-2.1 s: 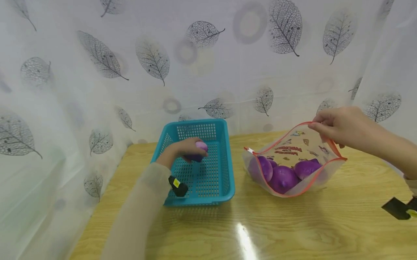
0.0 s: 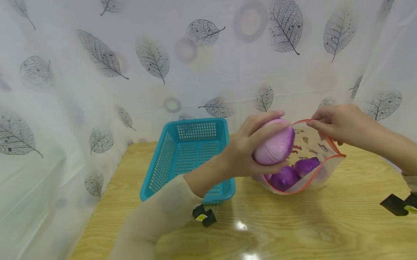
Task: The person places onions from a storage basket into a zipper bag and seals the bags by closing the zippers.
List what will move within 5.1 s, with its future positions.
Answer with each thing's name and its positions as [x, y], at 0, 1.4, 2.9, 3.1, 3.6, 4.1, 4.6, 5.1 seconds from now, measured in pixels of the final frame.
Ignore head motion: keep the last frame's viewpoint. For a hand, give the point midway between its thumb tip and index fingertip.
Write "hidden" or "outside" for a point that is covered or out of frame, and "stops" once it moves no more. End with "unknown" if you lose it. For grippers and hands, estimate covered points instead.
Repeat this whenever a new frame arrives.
purple onion: [274, 142] [290, 155] stops
clear bag with red zipper: [296, 162] [300, 161] [301, 158] [297, 156] [287, 155] stops
left hand: [288, 144] [299, 156] [256, 144] [255, 139] [247, 133] [245, 134] [239, 134] [235, 133]
right hand: [310, 126] [310, 125] [326, 121] [335, 122] [348, 126] [333, 127] [345, 121] [344, 123]

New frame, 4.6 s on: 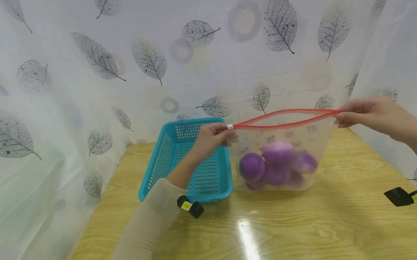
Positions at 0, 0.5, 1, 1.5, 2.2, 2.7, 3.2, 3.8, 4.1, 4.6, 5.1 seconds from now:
right hand: [339, 118] [338, 120] [332, 107] [311, 97] [268, 95] [245, 102] [229, 123] [229, 128] [231, 129] [233, 131] [237, 132]

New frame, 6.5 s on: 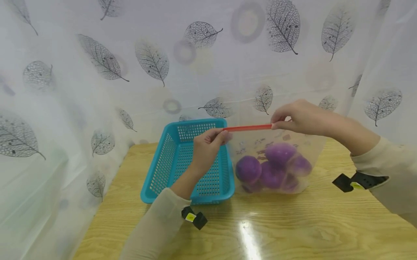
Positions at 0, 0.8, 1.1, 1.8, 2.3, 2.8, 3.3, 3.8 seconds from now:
purple onion: [280, 155] [280, 155] [280, 155] [280, 155] [280, 155] [288, 159] [293, 161] [286, 157]
clear bag with red zipper: [276, 155] [276, 156] [276, 156] [277, 155] [272, 154] [282, 158] [287, 168] [281, 168]
left hand: [228, 132] [226, 133] [225, 132] [225, 132] [223, 137] [230, 142] [242, 140] [237, 139]
right hand: [273, 128] [295, 126] [308, 124] [331, 118] [318, 126] [336, 128] [326, 130] [308, 131]

